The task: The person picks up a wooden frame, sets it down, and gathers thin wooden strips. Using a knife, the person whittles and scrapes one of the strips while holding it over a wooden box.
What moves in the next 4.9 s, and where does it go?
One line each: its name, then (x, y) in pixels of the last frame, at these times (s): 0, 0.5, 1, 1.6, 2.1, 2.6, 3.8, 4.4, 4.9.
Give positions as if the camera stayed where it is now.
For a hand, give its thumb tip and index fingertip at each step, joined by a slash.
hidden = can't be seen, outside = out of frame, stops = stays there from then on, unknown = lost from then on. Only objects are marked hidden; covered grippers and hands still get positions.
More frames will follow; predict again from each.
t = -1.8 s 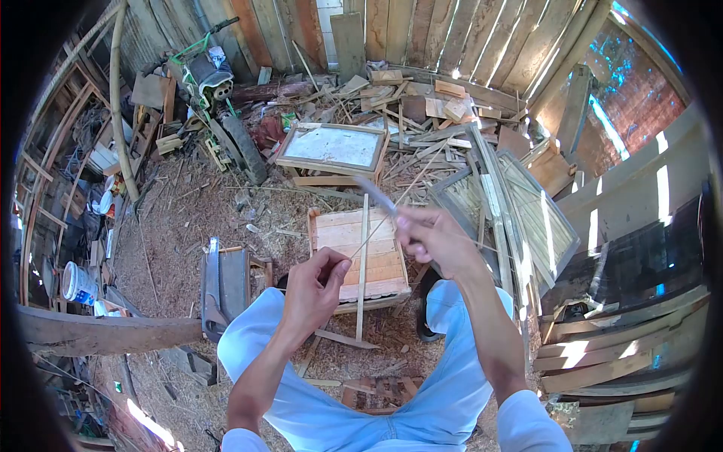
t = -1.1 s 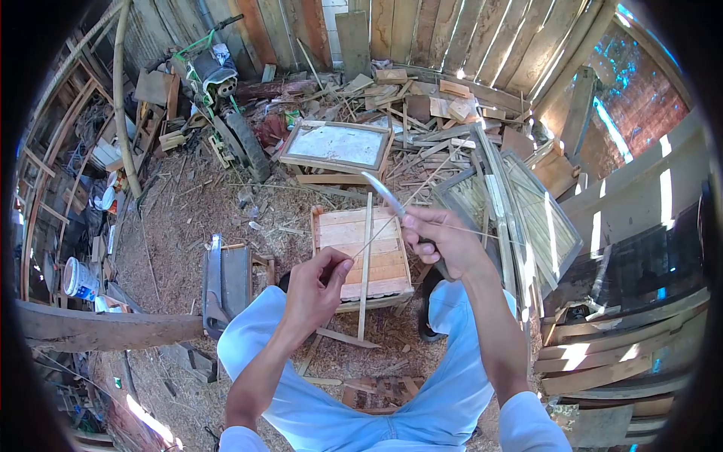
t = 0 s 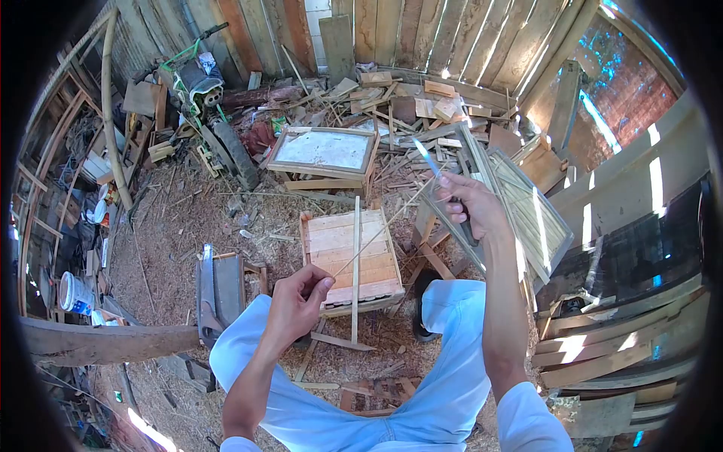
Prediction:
knife with dark handle: (442, 182) (438, 188) (403, 198) (361, 239) (374, 226) (423, 198) (398, 205) (358, 240) (391, 213)
thin wooden strip: (384, 227) (358, 209) (361, 193) (378, 201) (382, 207) (387, 216) (330, 176) (377, 211) (375, 219)
left hand: (328, 280)/(325, 284) (318, 260)/(321, 266) (327, 248)/(334, 252) (335, 260)/(345, 260) (332, 266)/(338, 270) (325, 274)/(330, 279) (323, 245)/(326, 239) (338, 250)/(345, 250) (333, 258)/(336, 261)
right hand: (446, 177)/(434, 173) (443, 195)/(434, 184) (404, 209)/(396, 189) (365, 244)/(353, 236) (377, 232)/(364, 227) (426, 199)/(413, 187) (396, 214)/(396, 189) (362, 236)/(350, 234) (395, 212)/(383, 211)

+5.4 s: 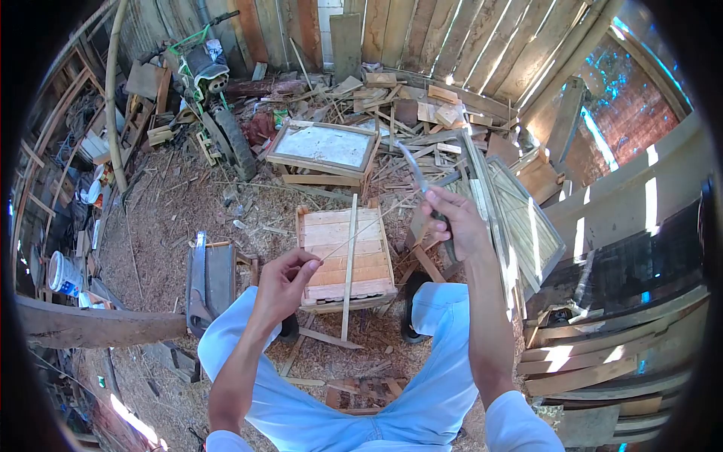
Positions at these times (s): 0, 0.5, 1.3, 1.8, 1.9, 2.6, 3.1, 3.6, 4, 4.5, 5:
knife with dark handle: (427, 192) (411, 192) (445, 177) (435, 191) (411, 196) (399, 202) (470, 188) (498, 188) (453, 184) (409, 207) (437, 199)
thin wooden strip: (375, 220) (379, 210) (394, 204) (376, 192) (377, 193) (325, 189) (285, 198) (272, 207) (271, 198) (269, 197) (301, 213)
left hand: (317, 262)/(317, 265) (342, 248)/(344, 247) (359, 240)/(359, 241) (350, 231)/(354, 233) (352, 230)/(355, 232) (324, 212)/(333, 216) (289, 202)/(295, 196) (231, 192)/(236, 192) (229, 192)/(232, 192) (238, 190)/(239, 191) (248, 208)/(236, 192)
right hand: (433, 192)/(420, 186) (415, 191)/(406, 183) (432, 165)/(423, 167) (416, 172)/(414, 189) (391, 185)/(390, 199) (370, 205)/(373, 209) (452, 181)/(450, 182) (484, 168)/(483, 174) (436, 179)/(437, 181) (386, 214)/(386, 214) (416, 204)/(415, 204)

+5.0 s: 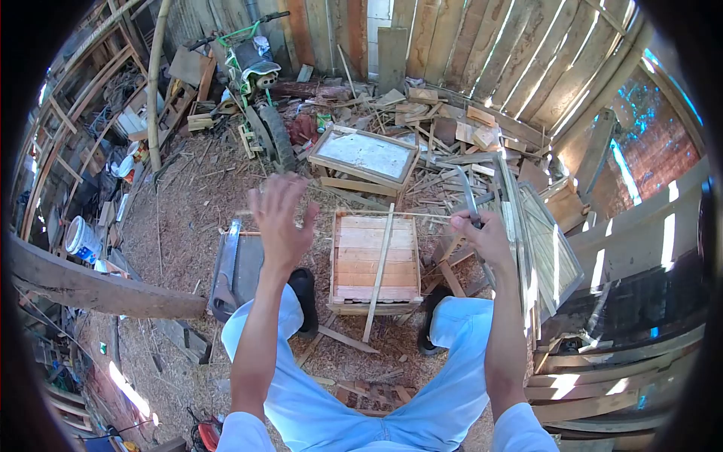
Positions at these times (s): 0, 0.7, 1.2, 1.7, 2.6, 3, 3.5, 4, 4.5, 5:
knife with dark handle: (474, 215) (487, 206) (428, 242) (423, 252) (456, 247) (459, 252) (428, 277) (429, 264) (489, 230) (424, 262)
thin wooden strip: (348, 212) (416, 224) (409, 247) (409, 250) (416, 268) (419, 270) (420, 267) (415, 268) (410, 261) (410, 251)
left hand: (299, 200)/(291, 184) (409, 230)/(414, 234) (401, 253)/(403, 261) (404, 251)/(407, 260) (407, 263)/(417, 277) (405, 270)/(420, 283) (406, 272)/(420, 283) (408, 269)/(415, 283) (405, 262)/(414, 272) (401, 255)/(412, 270)
right hand: (456, 217)/(454, 217) (489, 208)/(475, 196) (434, 242)/(414, 236) (426, 248)/(410, 245) (468, 245)/(437, 231) (470, 250)/(436, 235) (434, 278)/(410, 268) (442, 261)/(425, 250) (494, 222)/(479, 205) (426, 260)/(407, 248)

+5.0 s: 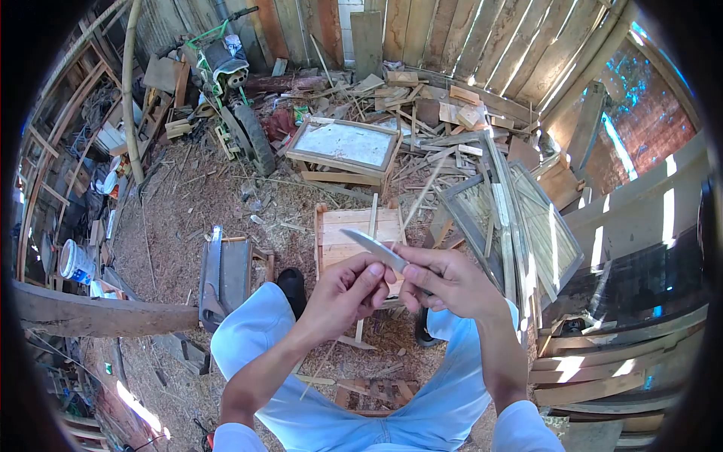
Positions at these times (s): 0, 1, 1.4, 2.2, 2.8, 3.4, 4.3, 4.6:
knife with dark handle: (404, 267) (453, 221) (405, 256) (414, 259) (454, 203) (415, 217) (436, 215) (471, 201)
thin wooden strip: (387, 254) (386, 248) (394, 253) (393, 250) (391, 257) (382, 218) (399, 237) (389, 234)
left hand: (377, 261)/(391, 275) (386, 248)/(398, 260) (388, 254)/(397, 271) (388, 254)/(400, 269) (384, 259)/(390, 277) (375, 225)/(384, 220) (387, 249)/(396, 243) (379, 248)/(390, 244)
right hand: (406, 265)/(384, 250) (464, 217)/(447, 203) (412, 256)/(391, 243) (428, 250)/(409, 238) (467, 197)/(448, 187) (421, 214)/(407, 197) (444, 210)/(426, 199) (472, 199)/(456, 185)

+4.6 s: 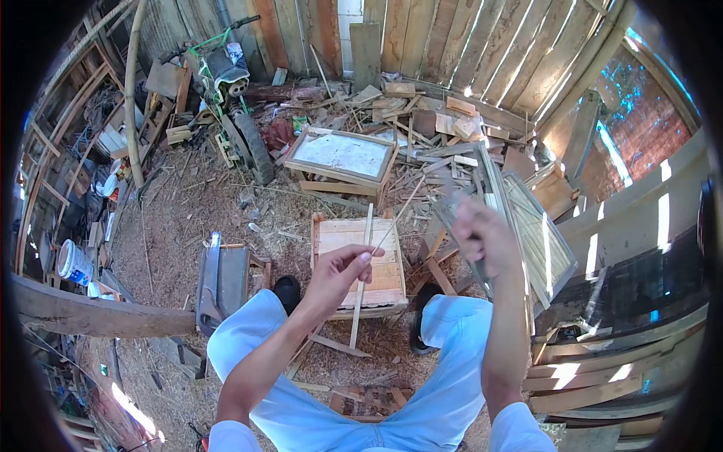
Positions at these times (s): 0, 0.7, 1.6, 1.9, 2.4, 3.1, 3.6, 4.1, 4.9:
knife with dark handle: (460, 210) (449, 209) (458, 199) (403, 234) (421, 219) (426, 218) (443, 201) (460, 178) (445, 174)
thin wooden strip: (381, 242) (390, 253) (378, 236) (386, 234) (386, 241) (384, 238) (390, 242) (388, 236) (386, 227)
left hand: (371, 255)/(382, 251) (375, 266)/(381, 258) (361, 255)/(367, 246) (370, 252)/(376, 240) (370, 258)/(375, 248) (370, 253)/(374, 247) (373, 256)/(378, 250) (366, 259)/(372, 252) (370, 243)/(374, 241)
right hand: (460, 208)/(445, 195) (451, 210)/(433, 200) (464, 202)/(449, 187) (411, 232)/(396, 216) (425, 220)/(405, 211) (434, 214)/(419, 203) (449, 200)/(430, 192) (468, 171)/(457, 160) (447, 164)/(421, 174)

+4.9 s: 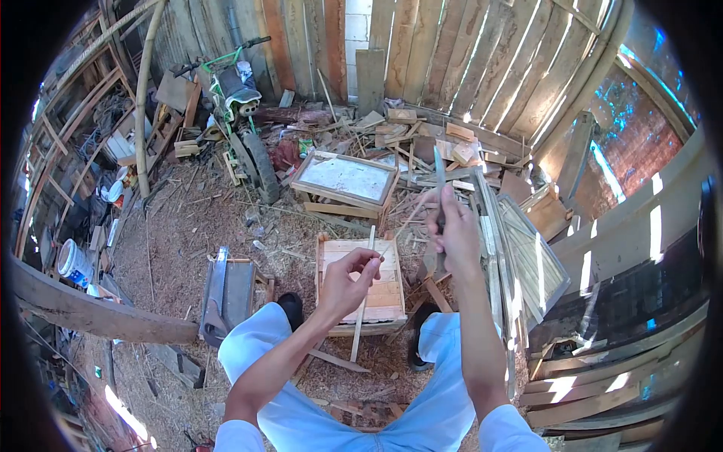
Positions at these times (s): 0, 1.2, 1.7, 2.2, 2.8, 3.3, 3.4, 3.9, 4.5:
knife with dark handle: (442, 198) (414, 251) (428, 175) (388, 250) (403, 246) (389, 258) (390, 258) (411, 246) (401, 243)
thin wooden strip: (389, 245) (326, 233) (368, 235) (397, 179) (404, 184) (417, 226) (417, 227) (418, 232) (416, 220)
left hand: (375, 258)/(378, 258) (276, 215)/(276, 213) (324, 263)/(327, 262) (360, 268)/(364, 266) (369, 278)/(370, 275) (361, 283)/(364, 275) (358, 281)/(361, 272) (353, 283)/(355, 277) (370, 270)/(372, 267)
right hand: (443, 190)/(421, 198) (401, 250)/(401, 245) (431, 180)/(431, 161) (393, 253)/(384, 234) (399, 249)/(386, 235) (393, 258)/(382, 263) (395, 256)/(385, 264) (415, 242)/(404, 246) (405, 241)/(396, 234)

